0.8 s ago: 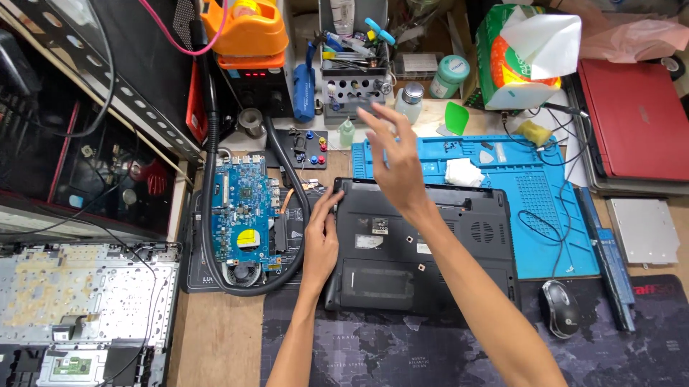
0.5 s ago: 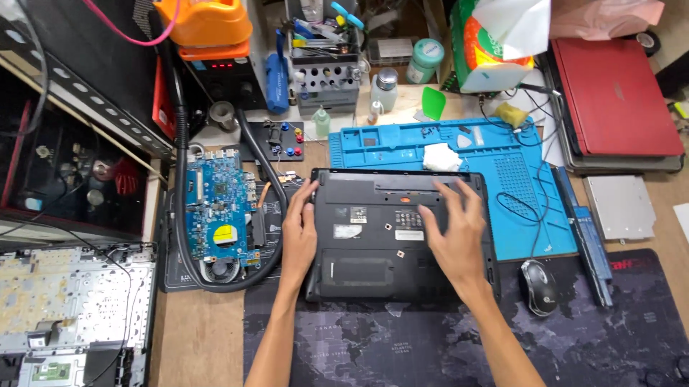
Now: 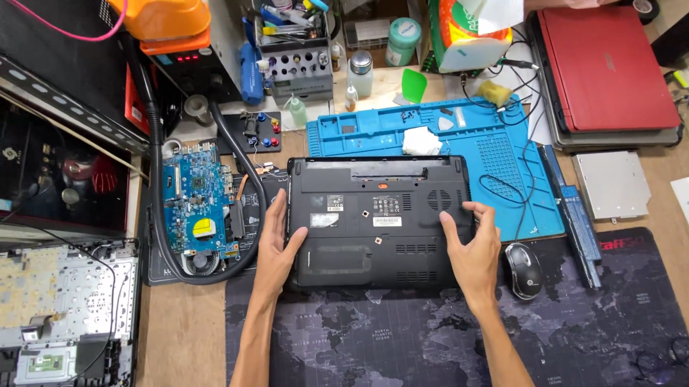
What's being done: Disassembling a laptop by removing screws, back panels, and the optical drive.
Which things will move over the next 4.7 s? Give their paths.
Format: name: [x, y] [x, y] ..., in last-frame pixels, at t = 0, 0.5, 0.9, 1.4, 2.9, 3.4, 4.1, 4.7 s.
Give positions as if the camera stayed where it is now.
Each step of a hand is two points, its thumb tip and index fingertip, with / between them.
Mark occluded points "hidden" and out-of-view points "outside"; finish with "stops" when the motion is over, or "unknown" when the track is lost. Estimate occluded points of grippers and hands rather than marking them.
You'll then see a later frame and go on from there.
silver optical drive: [613, 185] [613, 185] [613, 185] [613, 175] [248, 220] [237, 215] [238, 208] [246, 217]
left hand: [307, 231]/[282, 191] [329, 232]/[316, 196] [462, 230]/[470, 201] [467, 229]/[477, 200] [221, 239]/[202, 214] [207, 235]/[182, 211] [206, 223]/[181, 195] [215, 225]/[199, 195]
right hand: [441, 217]/[465, 205] [448, 223]/[467, 210] [490, 198]/[490, 190] [576, 170]/[618, 154] [305, 157]/[336, 166] [301, 166]/[332, 166] [299, 175]/[323, 172] [302, 170]/[334, 166]

